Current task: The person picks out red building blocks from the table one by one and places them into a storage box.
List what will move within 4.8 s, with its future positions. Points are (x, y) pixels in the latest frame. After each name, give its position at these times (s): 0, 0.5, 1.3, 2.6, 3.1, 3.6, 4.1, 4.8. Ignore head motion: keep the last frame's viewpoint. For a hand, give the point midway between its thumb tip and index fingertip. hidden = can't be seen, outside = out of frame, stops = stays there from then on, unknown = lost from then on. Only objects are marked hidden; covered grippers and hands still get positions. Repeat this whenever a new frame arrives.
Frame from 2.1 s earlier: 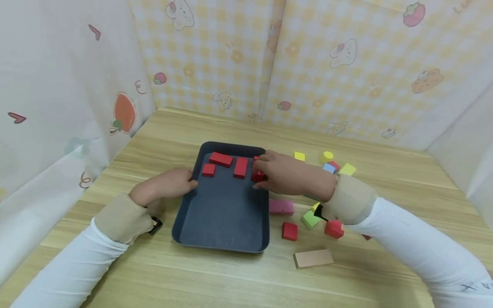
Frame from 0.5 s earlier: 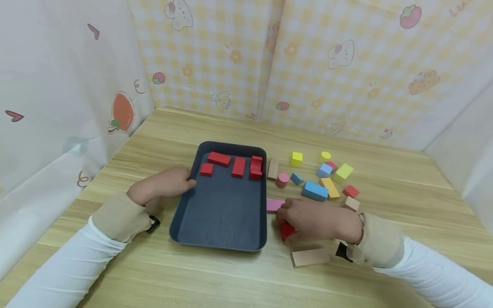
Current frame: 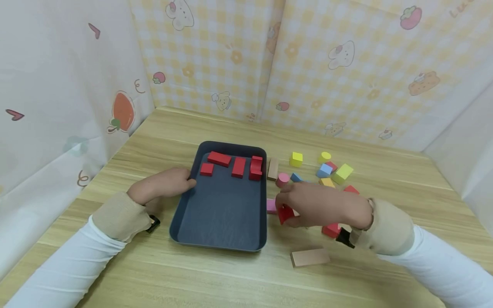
small red square block: (286, 214) (268, 189) (242, 173) (221, 168) (221, 169) stops
right hand: (281, 221) (263, 197) (235, 179) (218, 173) (217, 173) (213, 176) stops

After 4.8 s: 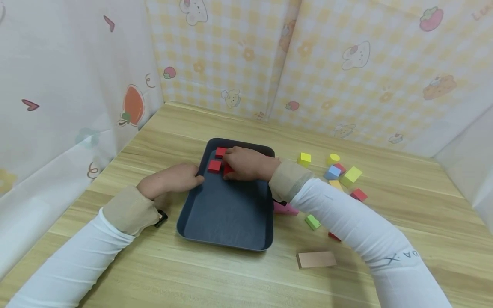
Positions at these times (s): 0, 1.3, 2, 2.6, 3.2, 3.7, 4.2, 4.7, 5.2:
red arch block: (334, 237) (334, 237) (334, 237) (334, 237) (347, 230) (348, 234) (346, 233) (338, 214) (300, 197)
right hand: (221, 173) (274, 175) (317, 197) (330, 221) (333, 230) (339, 238) (337, 240) (330, 219) (295, 200)

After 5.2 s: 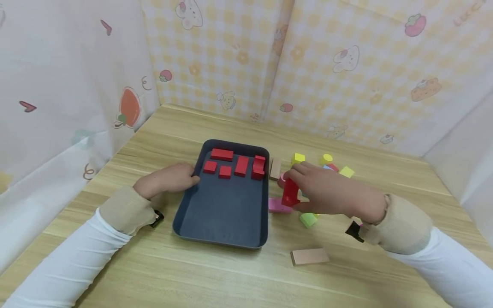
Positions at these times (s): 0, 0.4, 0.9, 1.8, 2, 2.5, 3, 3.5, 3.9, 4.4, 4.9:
red arch block: (290, 192) (269, 187) (242, 186) (210, 189) (208, 188) (203, 189) stops
right hand: (288, 198) (267, 191) (237, 189) (204, 190) (202, 188) (198, 190) (197, 187) (196, 188) (209, 176) (236, 163) (277, 155)

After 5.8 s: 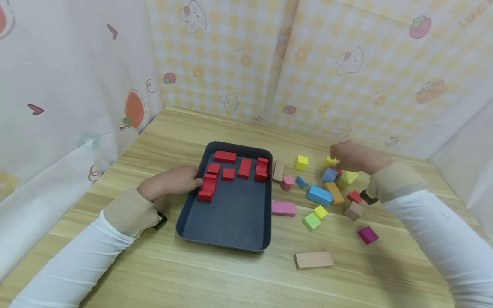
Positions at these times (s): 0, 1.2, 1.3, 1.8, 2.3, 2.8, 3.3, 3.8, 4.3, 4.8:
small red square block: (337, 172) (335, 168) (335, 168) (335, 167) (339, 160) (319, 158) (298, 156) (268, 164) (244, 178) (228, 186)
right hand: (331, 164) (330, 174) (329, 174) (331, 173) (334, 166) (315, 162) (294, 161) (263, 169) (236, 183) (222, 191)

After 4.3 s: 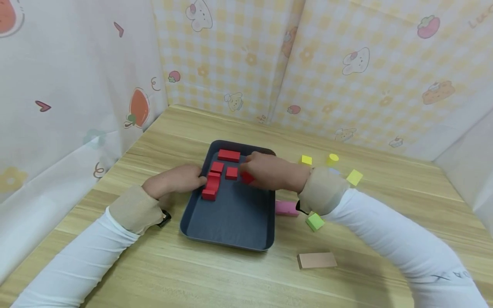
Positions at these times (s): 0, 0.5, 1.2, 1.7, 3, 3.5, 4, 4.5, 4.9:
small red square block: (248, 177) (232, 185) stops
right hand: (240, 182) (226, 190) (224, 190) (223, 190) (314, 174) (333, 186) (355, 193) (353, 201) (358, 199)

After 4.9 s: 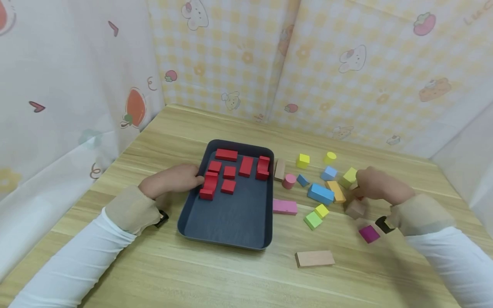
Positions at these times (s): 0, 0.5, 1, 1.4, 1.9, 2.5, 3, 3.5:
small red square block: (357, 194) (341, 176) (317, 170) (303, 163) (282, 166) (260, 176) (252, 184) (251, 188)
right hand: (356, 197) (341, 181) (316, 176) (300, 171) (279, 173) (258, 182) (247, 190) (246, 192)

